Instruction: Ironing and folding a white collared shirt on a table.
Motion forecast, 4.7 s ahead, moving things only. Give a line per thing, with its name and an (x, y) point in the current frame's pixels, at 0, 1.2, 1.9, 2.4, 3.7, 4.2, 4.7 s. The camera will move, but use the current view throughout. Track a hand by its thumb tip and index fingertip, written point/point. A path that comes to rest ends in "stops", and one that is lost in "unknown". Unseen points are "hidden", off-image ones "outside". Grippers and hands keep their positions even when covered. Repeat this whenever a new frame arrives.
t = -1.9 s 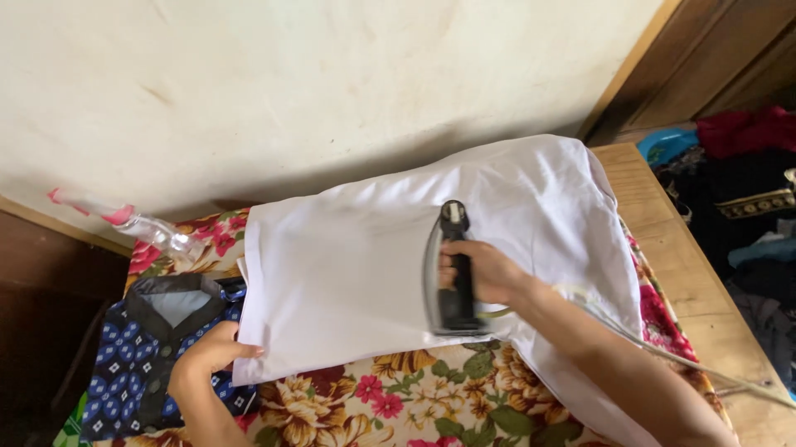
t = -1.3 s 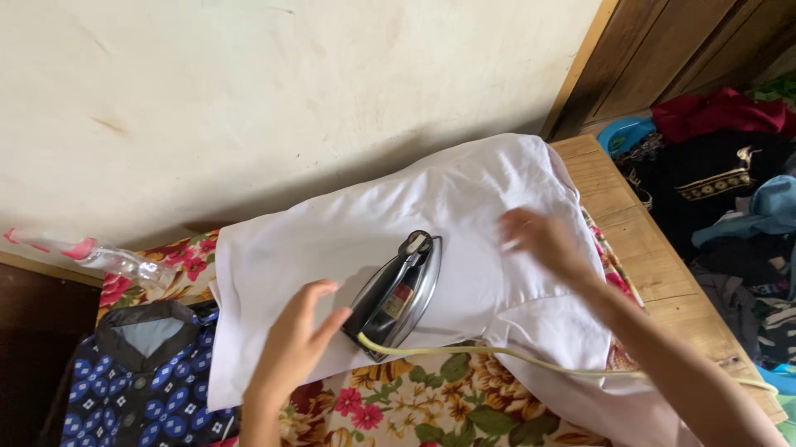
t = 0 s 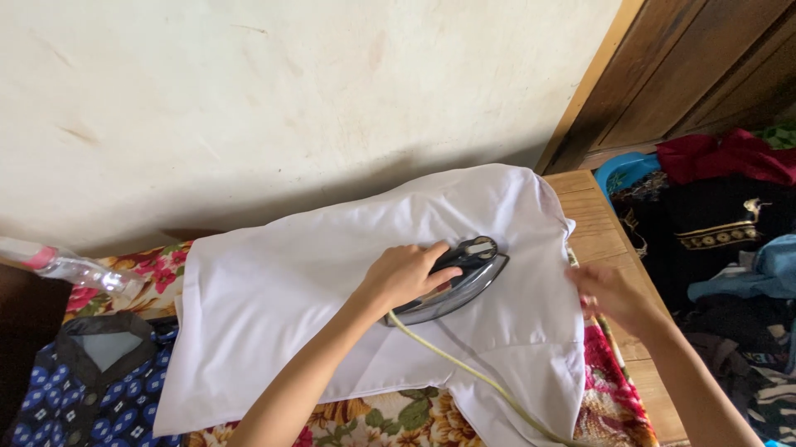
black and chrome clothes iron: (445, 281) (480, 340) (523, 323) (438, 370) (622, 248) (579, 286) (579, 286)
white collared shirt: (386, 292) (386, 300) (378, 303) (378, 303) (378, 303) (378, 303) (373, 311)
left hand: (457, 272)/(443, 256) (505, 326)/(478, 315) (462, 326)/(463, 311) (358, 419)/(344, 340) (435, 409)/(452, 380) (241, 419)/(250, 388) (170, 445)/(165, 439)
right hand: (568, 271)/(560, 281) (577, 358)/(593, 361) (566, 287)/(537, 281) (489, 308)/(460, 315) (636, 266)/(651, 244) (640, 321)/(690, 309) outside

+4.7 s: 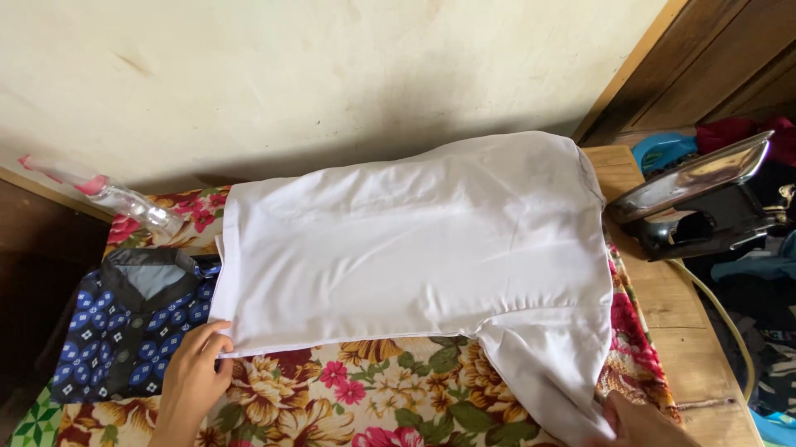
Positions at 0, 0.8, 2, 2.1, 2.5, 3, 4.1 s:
white collared shirt: (423, 248) (421, 212) (411, 200) (405, 186) (385, 179) (408, 233) (414, 240)
left hand: (226, 356)/(223, 349) (214, 220)/(216, 218) (220, 242)/(232, 238) (193, 214)/(208, 208) (116, 214)/(134, 209) (193, 322)/(205, 314) (219, 297)/(207, 297)
right hand: (598, 428)/(618, 419) (602, 98)/(593, 69) (582, 196)/(582, 198) (597, 183)/(592, 187) (717, 169)/(704, 168) (641, 299)/(636, 284) (609, 267)/(618, 270)

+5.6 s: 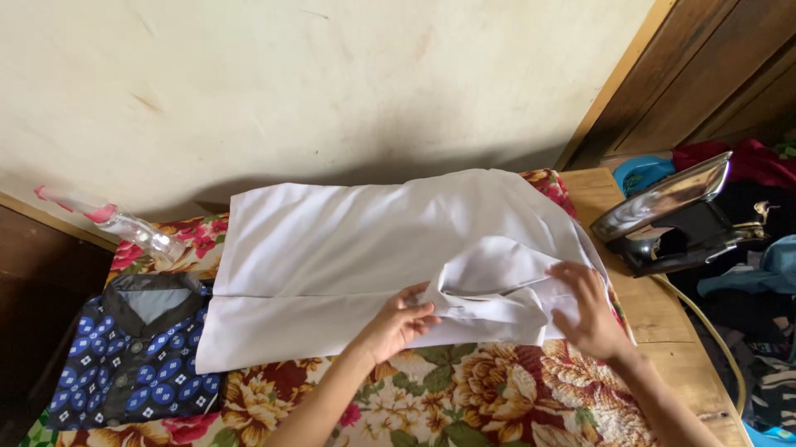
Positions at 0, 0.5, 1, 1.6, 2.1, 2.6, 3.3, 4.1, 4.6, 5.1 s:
white collared shirt: (410, 263) (414, 268) (416, 266) (410, 268) (409, 264) (412, 263) (407, 263) (411, 268) (422, 292) (424, 311)
left hand: (429, 302)/(433, 280) (352, 293)/(356, 240) (281, 335)/(263, 336) (281, 306)/(271, 305) (270, 295)/(259, 279) (213, 301)/(209, 282) (229, 302)/(220, 289) (250, 343)/(278, 310) (235, 375)/(273, 348) (238, 410)/(254, 365)
right hand: (557, 312)/(548, 279) (568, 304)/(554, 276) (576, 313)/(560, 296) (586, 311)/(580, 306) (586, 315)/(570, 305) (594, 290)/(590, 291) (513, 283)/(527, 275) (597, 318)/(610, 328) (646, 358)/(648, 355) (669, 363)/(667, 353)

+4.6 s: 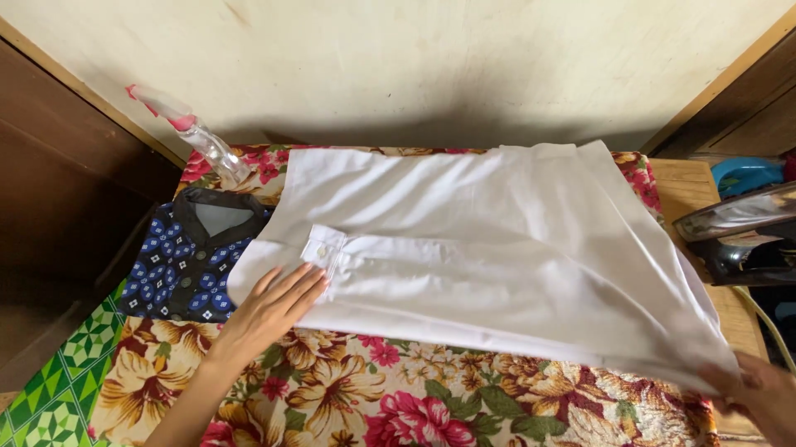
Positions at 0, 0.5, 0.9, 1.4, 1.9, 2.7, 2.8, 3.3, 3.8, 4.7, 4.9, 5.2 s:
black and chrome clothes iron: (746, 236) (746, 236) (746, 236) (746, 236) (746, 236) (746, 236) (746, 236) (746, 236) (746, 236) (595, 219) (566, 215) (428, 219)
white collared shirt: (479, 255) (478, 273) (473, 271) (468, 264) (468, 261) (457, 246) (454, 245) (442, 229) (464, 263) (464, 271) stops
left hand: (287, 297)/(326, 279) (289, 328)/(308, 290) (306, 171)/(289, 180) (288, 163)/(280, 174) (314, 189)/(313, 173) (291, 185)/(285, 178) (297, 186)/(289, 176) (276, 236)/(277, 242) (280, 221)/(261, 222) (278, 197)/(279, 188) (285, 202)/(286, 189) (286, 196)/(285, 180)
right hand: (697, 369)/(699, 366) (721, 379)/(721, 369) (574, 186)/(581, 172) (570, 170)/(588, 150) (565, 168)/(582, 150) (350, 159)/(339, 132) (322, 164)/(307, 134) (284, 152)/(277, 144) (485, 222)/(477, 202) unknown

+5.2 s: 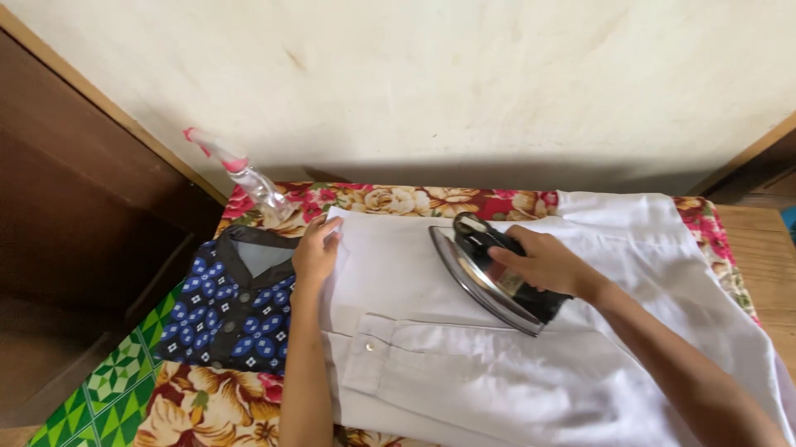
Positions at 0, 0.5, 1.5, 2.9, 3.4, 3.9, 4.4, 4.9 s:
black and chrome clothes iron: (495, 273) (388, 258) (596, 273) (541, 263) (427, 245) (596, 286) outside outside
left hand: (339, 236)/(339, 220) (330, 233)/(336, 216) (332, 238)/(340, 219) (330, 237)/(337, 219) (329, 234)/(337, 217) (328, 235)/(336, 216) (326, 236)/(340, 222) (321, 234)/(327, 216)
right hand: (492, 254)/(506, 258) (368, 242)/(381, 248) (588, 259)/(593, 245) (543, 266)/(543, 246) (433, 237)/(433, 226) (606, 289)/(604, 274) outside outside

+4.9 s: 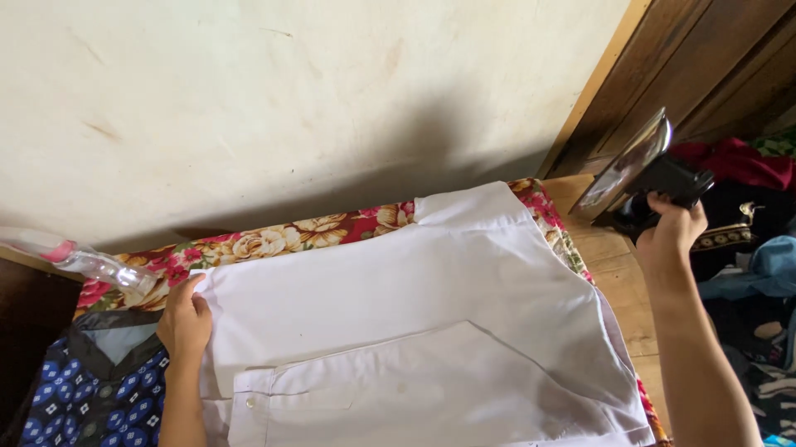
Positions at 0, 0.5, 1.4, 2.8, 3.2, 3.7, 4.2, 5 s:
white collared shirt: (417, 335) (417, 335) (385, 294) (420, 372) (422, 383) (424, 378) (444, 377) (433, 369)
left hand: (197, 295)/(199, 276) (209, 277)/(191, 267) (218, 276)/(215, 267) (183, 384)/(187, 370) (208, 374)/(224, 350) (464, 249)/(483, 244) (385, 374)/(395, 367) (255, 351)/(259, 361)
right hand: (652, 198)/(669, 183) (640, 212)/(671, 194) (465, 173)/(462, 171) (630, 377)/(627, 374) (612, 399)/(589, 345) (619, 417)/(588, 379) (579, 333)/(547, 336) (549, 277)/(542, 268)

